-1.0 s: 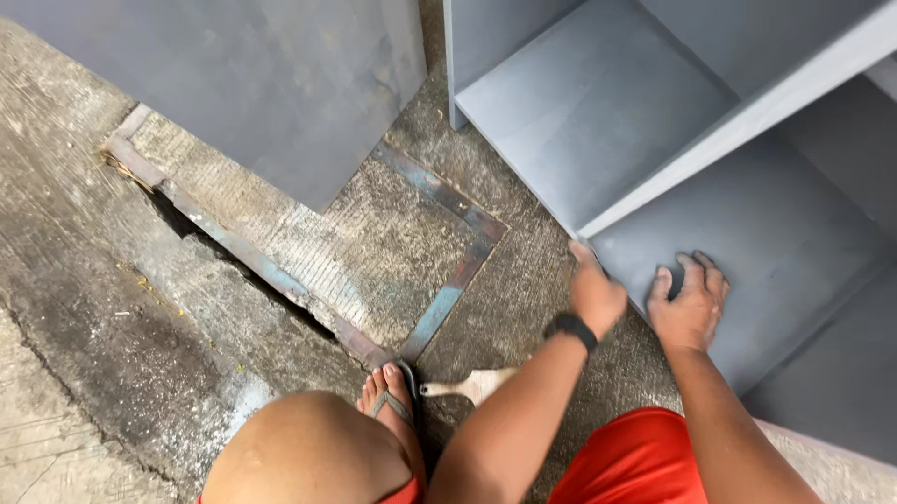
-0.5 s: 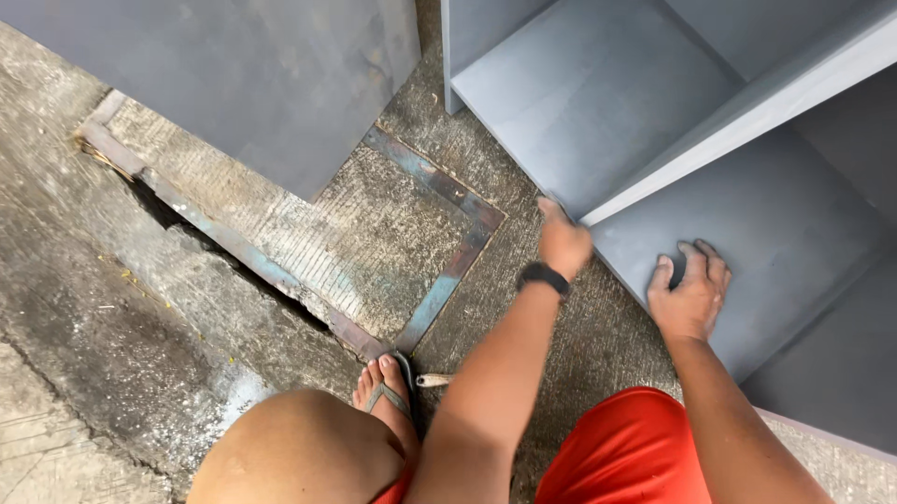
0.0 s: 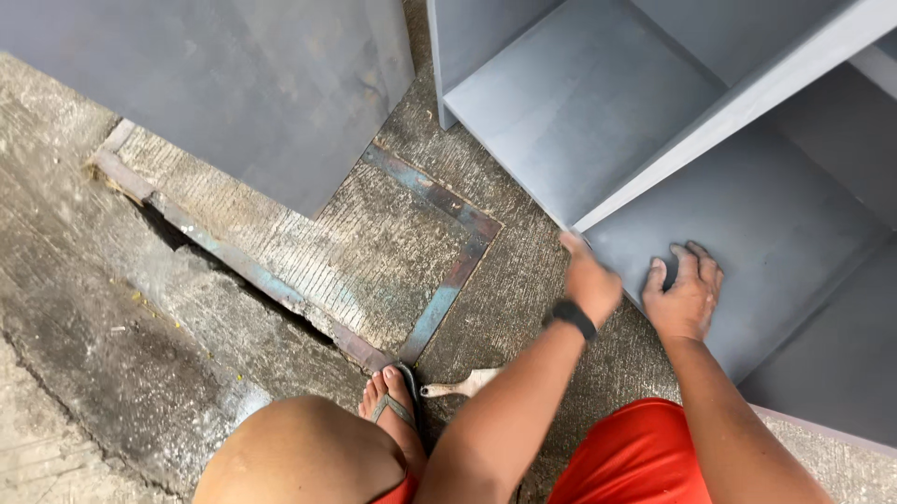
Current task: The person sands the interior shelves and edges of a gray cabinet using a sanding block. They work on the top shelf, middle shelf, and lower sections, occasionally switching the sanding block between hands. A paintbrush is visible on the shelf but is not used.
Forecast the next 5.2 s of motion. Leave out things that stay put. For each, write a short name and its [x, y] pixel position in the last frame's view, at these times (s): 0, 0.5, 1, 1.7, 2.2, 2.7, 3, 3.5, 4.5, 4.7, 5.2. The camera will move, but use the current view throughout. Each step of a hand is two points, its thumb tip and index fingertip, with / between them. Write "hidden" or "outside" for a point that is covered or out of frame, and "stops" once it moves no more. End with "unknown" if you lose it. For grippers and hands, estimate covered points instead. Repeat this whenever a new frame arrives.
small gray sandpaper piece: [579, 241] [606, 277] [598, 259] [619, 282] [622, 286] [638, 314] [596, 296] [588, 280] [608, 263] [611, 268] [617, 274]
left hand: [605, 269]/[564, 233] [637, 280]/[591, 260] [622, 272]/[580, 242] [646, 295]/[598, 257] [640, 306]/[601, 273] [649, 344]/[622, 306] [603, 305]/[605, 298] [587, 286]/[581, 266] [622, 274]/[588, 251] [630, 283]/[595, 256] [637, 287]/[610, 265]
right hand: [659, 264]/[674, 248] [660, 262]/[675, 246] [659, 262]/[675, 246] [658, 262]/[675, 247] [671, 263]/[675, 251] [682, 263]/[676, 259] [676, 268]/[678, 261] [656, 314]/[669, 277] [660, 310]/[676, 278] stops

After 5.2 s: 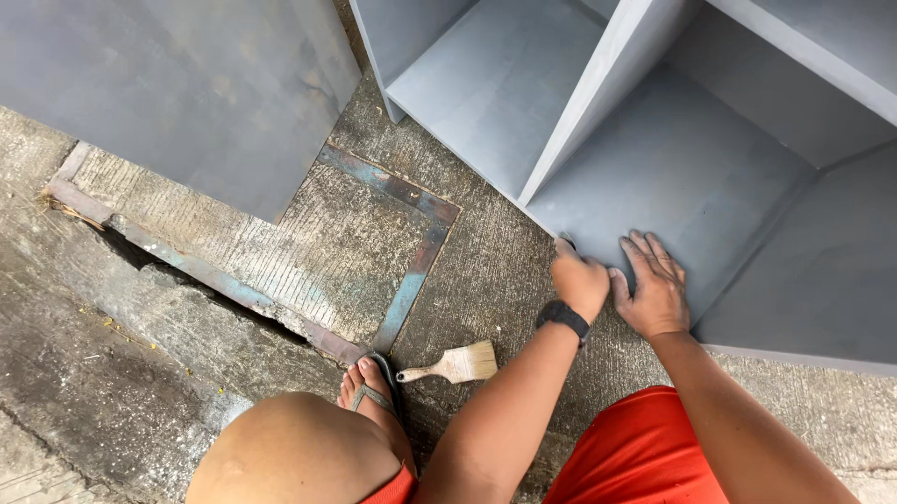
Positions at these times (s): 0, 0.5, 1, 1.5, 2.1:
small gray sandpaper piece: [568, 245] [544, 219] [536, 213] [542, 219] [582, 250]
left hand: [586, 255]/[560, 238] [567, 231]/[543, 216] [560, 227]/[540, 212] [565, 234]/[549, 221] [596, 255]/[568, 235]
right hand: [614, 271]/[623, 240] [614, 267]/[625, 236] [626, 259]/[627, 233] [634, 254]/[630, 235] [625, 248]/[626, 229]

